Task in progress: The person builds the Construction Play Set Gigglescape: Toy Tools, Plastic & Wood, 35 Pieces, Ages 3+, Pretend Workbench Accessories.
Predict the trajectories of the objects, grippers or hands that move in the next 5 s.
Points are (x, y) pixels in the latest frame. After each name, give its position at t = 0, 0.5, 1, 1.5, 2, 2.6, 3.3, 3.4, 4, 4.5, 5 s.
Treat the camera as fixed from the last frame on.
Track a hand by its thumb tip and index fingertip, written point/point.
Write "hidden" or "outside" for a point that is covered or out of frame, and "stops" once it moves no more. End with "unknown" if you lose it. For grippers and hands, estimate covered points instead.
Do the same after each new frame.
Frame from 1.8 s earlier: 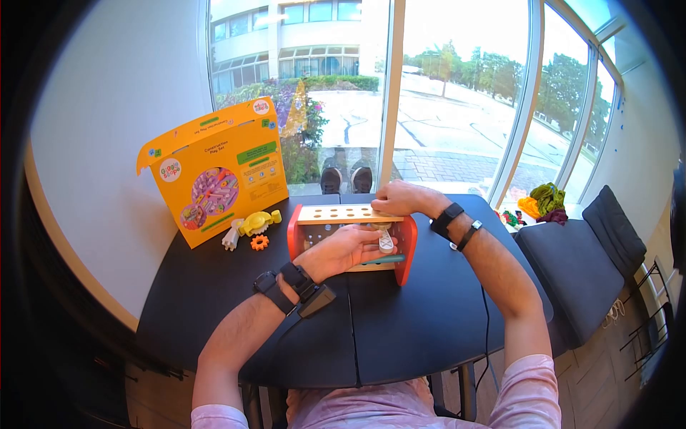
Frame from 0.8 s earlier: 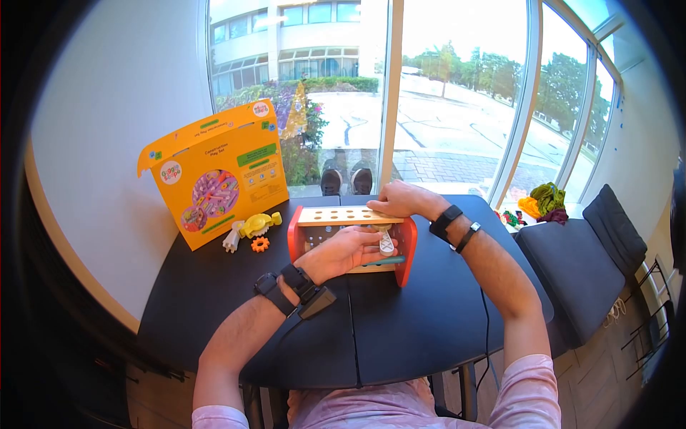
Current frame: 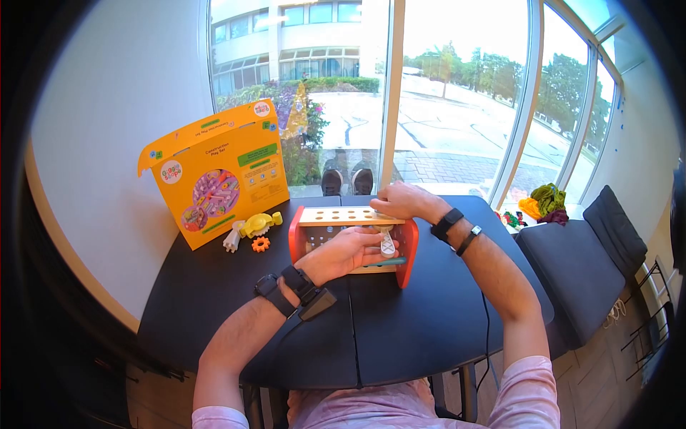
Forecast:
light gray toy wrench: (387, 245) (388, 245) (388, 245) (388, 245) (389, 246) (386, 269) (380, 259) (382, 259) (439, 205) (444, 255) hidden
left hand: (380, 234)/(390, 233) (380, 234)/(390, 234) (380, 234)/(390, 234) (381, 236)/(391, 235) (383, 236)/(391, 236) (385, 286)/(391, 275) (386, 281)/(402, 261) (386, 284)/(403, 263) (320, 229)/(323, 200) (296, 212)/(294, 195) (301, 211)/(307, 224)
right hand: (372, 201)/(388, 206) (370, 206)/(390, 210) (370, 202)/(388, 208) (375, 206)/(388, 211) (373, 207)/(386, 210) (397, 192)/(414, 205) (413, 267)/(390, 275) (419, 271)/(396, 278) (454, 223)/(454, 220) (455, 262)/(460, 257) (411, 203)/(398, 229)

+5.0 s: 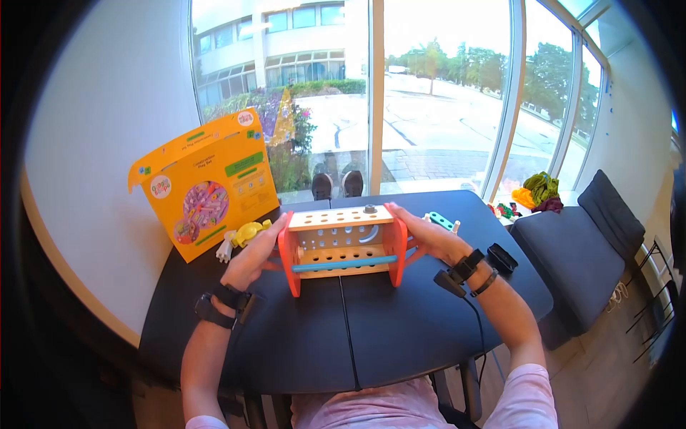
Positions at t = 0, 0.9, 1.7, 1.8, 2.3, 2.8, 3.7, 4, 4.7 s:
dark gray toy screw: (370, 209) (379, 254) (380, 249) stops
left hand: (287, 217)/(295, 230) (295, 273)/(291, 248) (296, 270)/(291, 249) (295, 270)/(291, 249) (237, 243)/(229, 225) (249, 257)/(245, 243) (251, 263)/(246, 248) (245, 259)/(239, 244) (252, 263)/(250, 257)
right hand: (395, 202)/(386, 229) (397, 259)/(394, 233) (396, 254)/(394, 229) (396, 254)/(394, 229) (395, 254)/(395, 230) (395, 254)/(396, 231) (395, 254)/(397, 232) stops

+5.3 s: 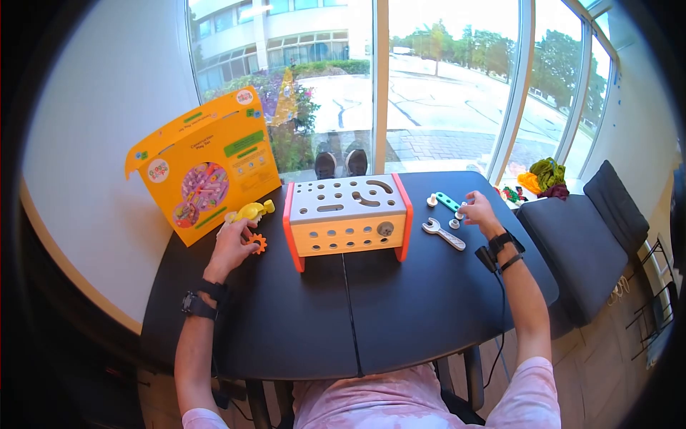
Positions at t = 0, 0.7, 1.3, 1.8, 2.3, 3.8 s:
orange gear: (257, 243) (249, 201) (325, 232) (331, 232) stops
cream toy bolt: (461, 210) (452, 181) (356, 257) (332, 253) (330, 244) (332, 240)
left hand: (256, 246)/(253, 230) (240, 206)/(238, 198) (313, 239)/(311, 228) (319, 239)/(318, 228) (319, 239)/(316, 231) (304, 226)/(313, 207)
right hand: (459, 210)/(466, 198) (450, 186)/(453, 176) (359, 271)/(350, 262) (333, 269)/(330, 257) (328, 251)/(333, 231) (351, 261)/(342, 231)

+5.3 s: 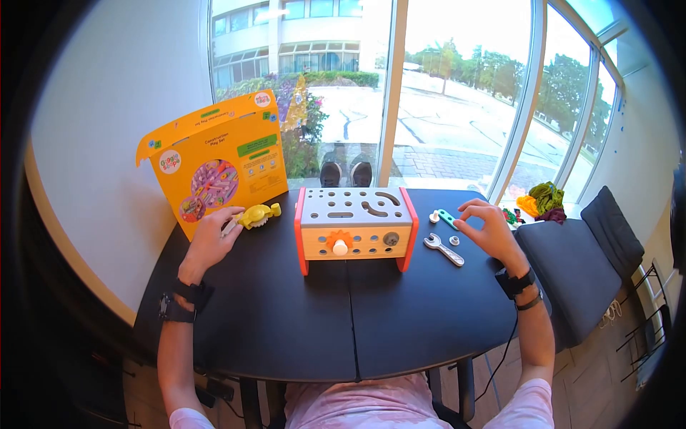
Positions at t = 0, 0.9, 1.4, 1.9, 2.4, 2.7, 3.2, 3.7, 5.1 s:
yellow toy circular saw with white mount: (253, 218) (253, 218) (253, 218) (253, 218) (253, 218) (253, 218) (253, 218) (253, 217) (254, 193)
left hand: (240, 227)/(240, 210) (240, 235)/(236, 214) (238, 236)/(234, 215) (238, 238)/(231, 218) (225, 231)/(219, 216) (219, 236)/(213, 214) (225, 233)/(220, 219) (233, 240)/(225, 234) (252, 214)/(249, 217)

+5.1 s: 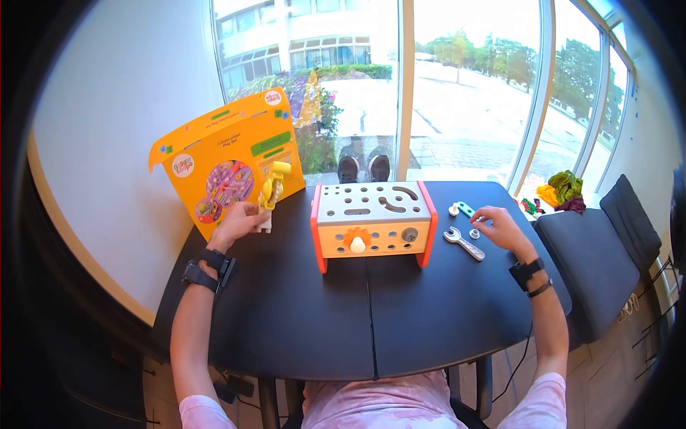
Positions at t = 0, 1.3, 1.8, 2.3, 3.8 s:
cream toy bolt: (453, 210) (453, 210) (448, 198) (440, 182) (415, 204)
yellow toy circular saw with white mount: (269, 193) (285, 170) (266, 228) (259, 231) (259, 231)
left hand: (268, 213)/(266, 217) (278, 193)/(272, 198) (247, 239)/(235, 239) (261, 215)/(244, 211) (335, 203)/(340, 188)
right hand: (476, 224)/(474, 222) (476, 230)/(472, 224) (457, 214)/(446, 209) (438, 184)/(440, 180) (415, 194)/(426, 200)

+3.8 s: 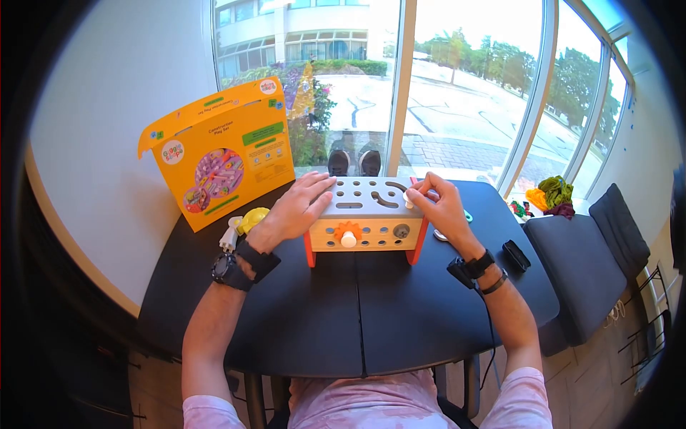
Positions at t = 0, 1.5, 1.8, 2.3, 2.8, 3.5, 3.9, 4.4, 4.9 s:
right hand: (409, 190)/(420, 197) (407, 197)/(417, 198) (405, 197)/(420, 197) (411, 193)/(419, 195) (410, 196)/(411, 190) (395, 195)/(425, 197) (403, 196)/(416, 197) stops

